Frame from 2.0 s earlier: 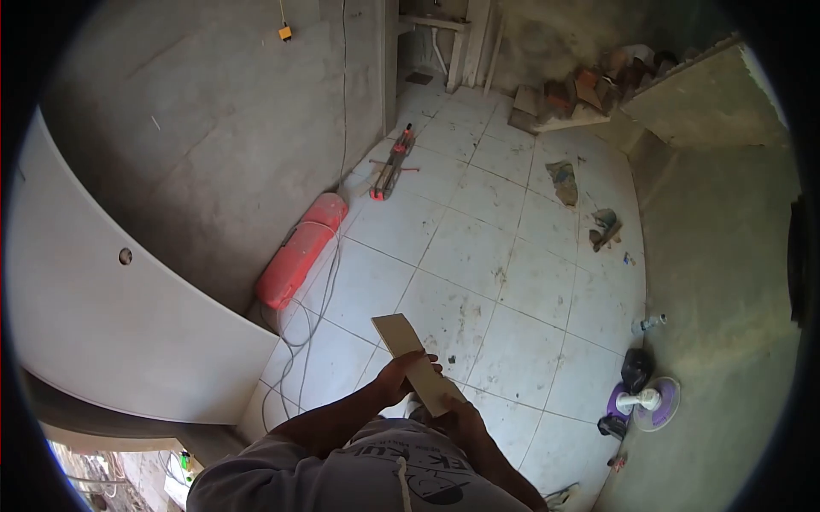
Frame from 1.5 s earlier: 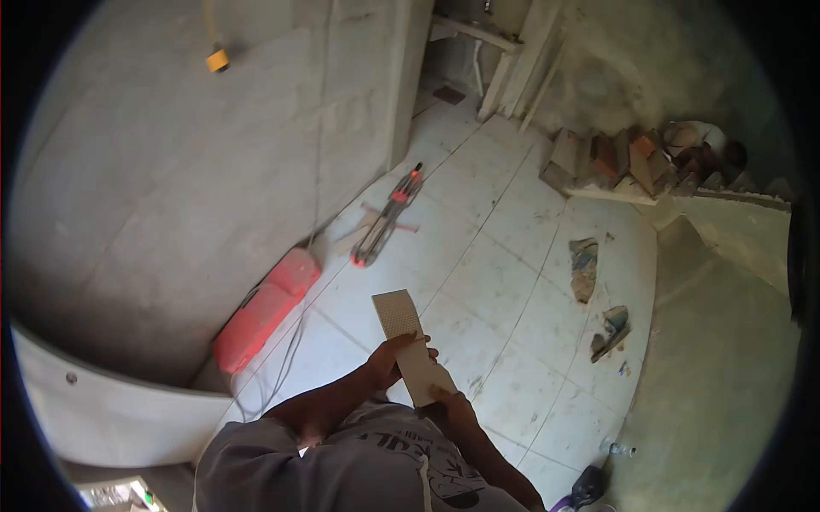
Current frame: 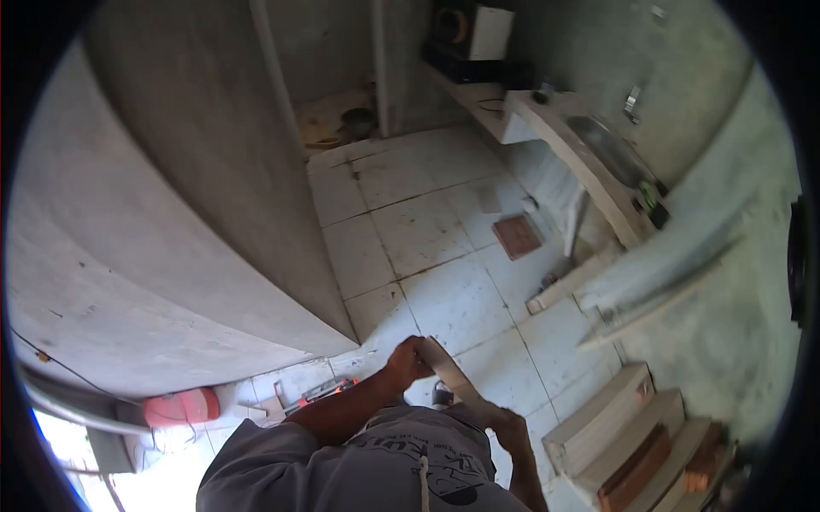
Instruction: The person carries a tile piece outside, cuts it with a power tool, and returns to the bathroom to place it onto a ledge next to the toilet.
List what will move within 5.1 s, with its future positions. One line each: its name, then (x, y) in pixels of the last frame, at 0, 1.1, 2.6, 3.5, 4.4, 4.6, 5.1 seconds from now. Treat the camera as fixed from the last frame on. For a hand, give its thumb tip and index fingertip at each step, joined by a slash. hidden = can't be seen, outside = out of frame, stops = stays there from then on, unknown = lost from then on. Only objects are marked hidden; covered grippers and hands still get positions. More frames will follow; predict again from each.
notched cream tile piece: (459, 381) (360, 101) (340, 56) (353, 69) (376, 88) stops
left hand: (419, 334)/(431, 339) (326, 106)/(336, 109) (330, 53)/(331, 56) (346, 63)/(345, 66) (369, 84)/(368, 86) stops
right hand: (484, 420)/(488, 412) (381, 96)/(379, 100) (347, 56)/(348, 58) (356, 72)/(357, 74) (380, 91)/(382, 93) stops

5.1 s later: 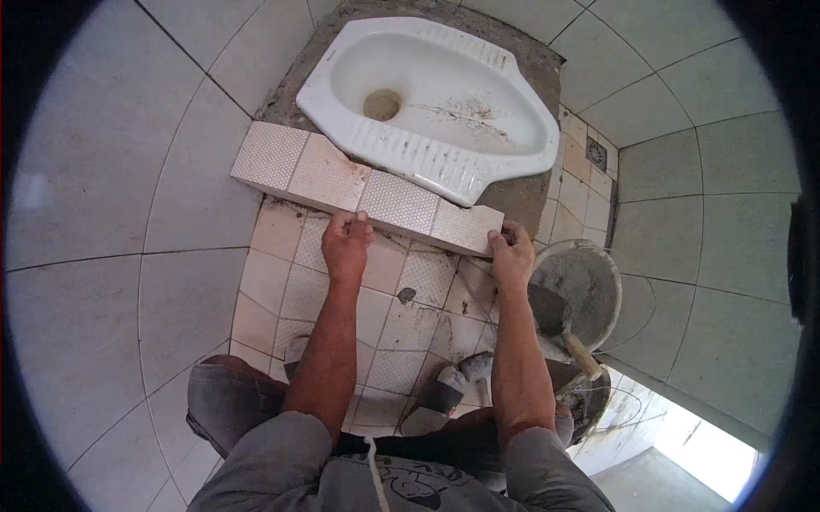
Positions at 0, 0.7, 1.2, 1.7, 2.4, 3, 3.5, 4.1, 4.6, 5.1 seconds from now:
right hand: (492, 234)/(499, 226) (494, 235)/(503, 225) (493, 235)/(508, 211) (492, 239)/(505, 213) (492, 235)/(504, 212) (476, 256)/(503, 210) (473, 257)/(502, 211) stops

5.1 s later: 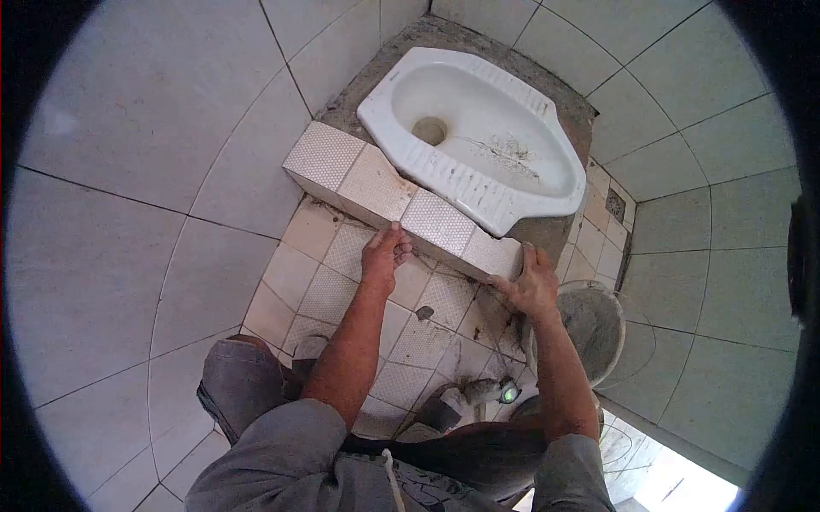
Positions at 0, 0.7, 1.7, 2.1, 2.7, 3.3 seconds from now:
left hand: (396, 223)/(401, 234) (404, 230)/(406, 242) (417, 231)/(418, 240) (420, 232)/(420, 244) stops

